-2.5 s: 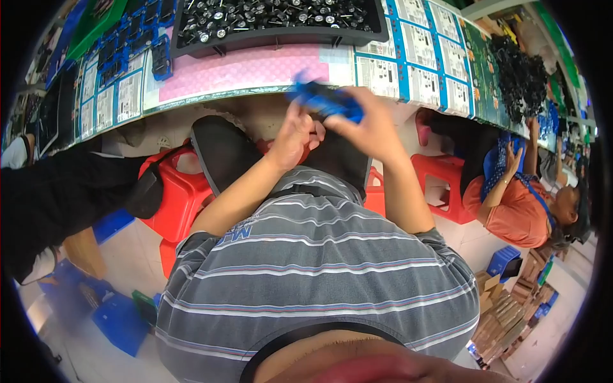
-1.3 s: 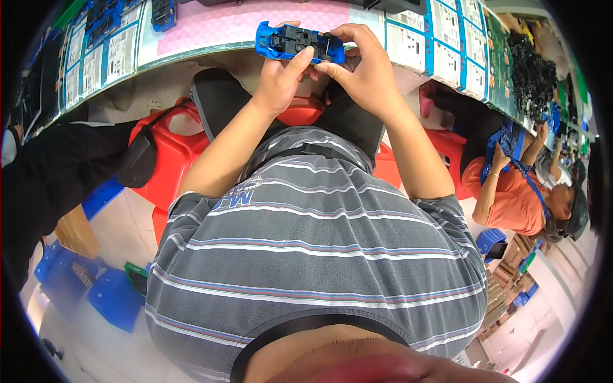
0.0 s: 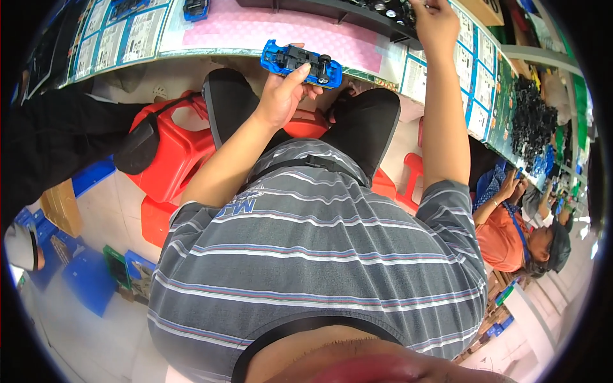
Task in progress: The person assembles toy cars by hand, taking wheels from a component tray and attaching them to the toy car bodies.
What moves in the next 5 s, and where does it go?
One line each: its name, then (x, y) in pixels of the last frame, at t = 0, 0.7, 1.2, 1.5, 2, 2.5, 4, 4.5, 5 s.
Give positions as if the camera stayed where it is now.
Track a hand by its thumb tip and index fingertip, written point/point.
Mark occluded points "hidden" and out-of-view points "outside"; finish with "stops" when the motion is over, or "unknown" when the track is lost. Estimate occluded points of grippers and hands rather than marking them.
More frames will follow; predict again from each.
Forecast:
blue toy car: (301, 64) (295, 63) (164, 38) (172, 11) stops
black wheel and axle set: (324, 69) (241, 47) (191, 41) hidden hidden hidden hidden hidden hidden
black wheel and axle set: (425, 6) (292, 59) (155, 33) hidden hidden hidden hidden hidden hidden
black wheel and axle set: hidden hidden hidden hidden hidden (414, 11) (434, 58) (425, 60) (434, 88)
left hand: (306, 65)/(306, 46) (319, 87)/(324, 80) (169, 37)/(168, 27) (172, 7)/(172, 7) (173, 39)/(159, 38) (239, 91)/(237, 92) (237, 87)/(232, 87) (241, 87)/(238, 88) (234, 87)/(231, 88)
right hand: outside (283, 81)/(295, 41) (375, 44)/(377, 44) (371, 47)/(373, 45) (374, 51)/(376, 49) (409, 13)/(422, 1) (428, 62)/(433, 55) (422, 59)/(431, 56) (427, 81)/(437, 80)

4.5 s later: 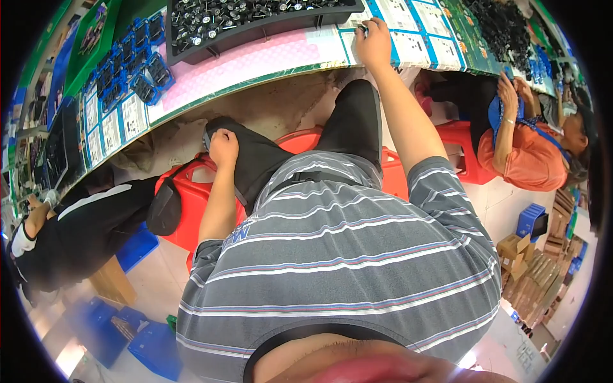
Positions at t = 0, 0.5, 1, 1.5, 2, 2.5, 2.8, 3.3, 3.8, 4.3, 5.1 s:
blue toy car: hidden (439, 24) (441, 32) (445, 35) (337, 66) (280, 66) (271, 69) (275, 73) (273, 78) (272, 72) (246, 84)
black wheel and axle set: (363, 29) (385, 48) (378, 55) (369, 64) (357, 76) (304, 70) (295, 72) (298, 78) (296, 82) (287, 88) (273, 98)
black wheel and axle set: hidden hidden hidden hidden hidden hidden hidden hidden outside (268, 72) (243, 85)
left hand: (231, 131)/(229, 133) (226, 134)/(225, 135) (226, 135)/(226, 138) (230, 132)/(230, 133) (336, 86)/(338, 76) (288, 71)/(296, 65) (280, 74)/(289, 69) (287, 78)/(294, 74) (285, 80)/(292, 81) (297, 89)/(301, 93) (273, 99)/(270, 86)
right hand: (360, 29)/(365, 22) (375, 45)/(384, 39) (447, 39)/(457, 29) (446, 43)/(455, 37) (348, 89)/(360, 61) (322, 5)/outside outside (323, 2)/outside outside (272, 83)/(275, 64) (245, 96)/(242, 70)

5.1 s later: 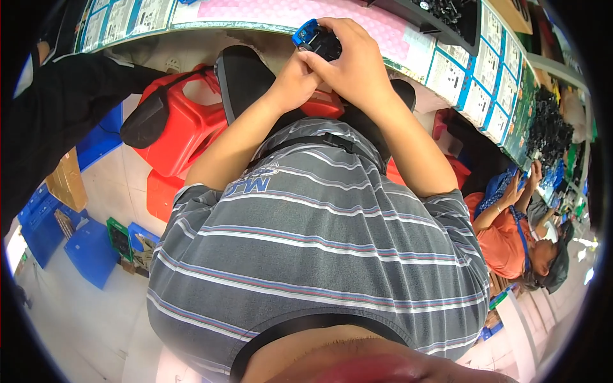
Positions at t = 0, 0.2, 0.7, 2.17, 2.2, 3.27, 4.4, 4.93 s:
blue toy car: (320, 42) (311, 53) (151, 19) (159, 2) stops
blue toy car: hidden hidden hidden hidden hidden (519, 106) (515, 127) (426, 85)
black wheel and axle set: (336, 69) (330, 69) (169, 23) hidden hidden hidden hidden hidden
black wheel and axle set: (314, 40) (296, 41) (136, 15) hidden hidden hidden hidden hidden
black wheel and axle set: hidden hidden hidden hidden hidden (482, 54) hidden (404, 88)
left hand: (332, 68)/(335, 51) (321, 62)/(320, 44) (147, 19)/(150, 15) (242, 68)/(237, 68) (242, 68)/(237, 68) (239, 68)/(234, 69) (258, 54)/(256, 53) (397, 75)/(398, 58)
right hand: (309, 53)/(324, 23) (328, 45)/(341, 23) (389, 38)/(392, 36) outside outside (470, 58)/(476, 56) (505, 121)/(515, 128) (390, 108)/(417, 75)

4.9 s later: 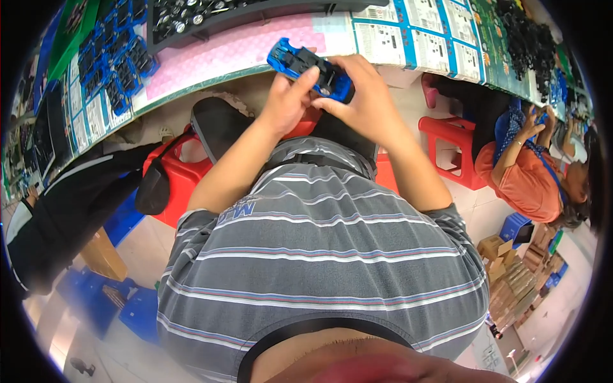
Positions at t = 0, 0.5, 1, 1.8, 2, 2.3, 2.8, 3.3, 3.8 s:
blue toy car: (310, 71) (237, 86) (239, 95) (224, 105) (219, 106) (155, 127) (103, 126) (106, 112) hidden
black wheel and axle set: (329, 79) hidden hidden hidden (268, 96) (196, 110) hidden hidden hidden
black wheel and axle set: hidden hidden outside (236, 90) (226, 84) (159, 112) hidden hidden hidden
left hand: (315, 71)/(315, 53) (293, 76)/(282, 69) (294, 84)/(280, 64) (288, 95)/(281, 82) (255, 93)/(255, 80) (170, 115)/(166, 100) (101, 122)/(105, 118) (103, 111)/(104, 113) (229, 119)/(220, 114)
right hand: (324, 105)/(336, 59) outside outside (239, 102)/(239, 76) (264, 52)/(270, 41) (320, 24)/(331, 28) (319, 26)/(331, 30) (321, 26)/(333, 30) (325, 17)/(335, 18)

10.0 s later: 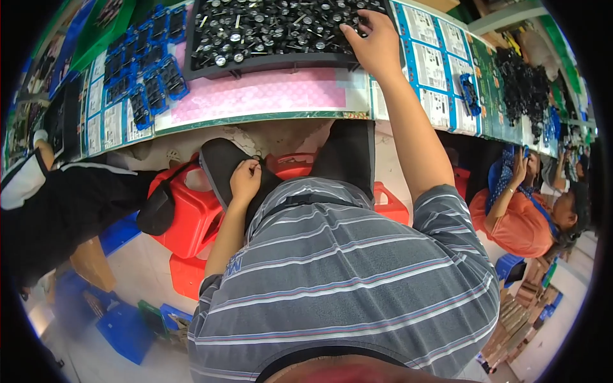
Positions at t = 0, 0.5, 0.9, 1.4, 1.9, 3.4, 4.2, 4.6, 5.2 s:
blue toy car: (469, 94) (469, 92) (468, 90) (377, 109) (285, 126) (169, 140) (125, 124) stops
black wheel and axle set: (362, 26) (481, 102) (451, 105) (392, 114) (306, 134) (187, 136) hidden hidden hidden
black wheel and axle set: hidden hidden hidden hidden (352, 8) (154, 141) hidden hidden hidden
left hand: (260, 165)/(257, 163) (254, 159)/(252, 158) (250, 152)/(250, 152) (333, 137)/(336, 123) (291, 129)/(296, 113) (167, 141)/(164, 129) (120, 125)/(121, 123) (211, 172)/(211, 176) (220, 160)/(217, 166)
right hand: (345, 26)/(361, 12) (468, 100)/(483, 97) (463, 98)/(476, 95) (385, 133)/(398, 112) (348, 5)/(354, 7) (327, 84)/(328, 82) (321, 85)/(324, 82) (321, 87)/(322, 85) (349, 10)/(357, 9)

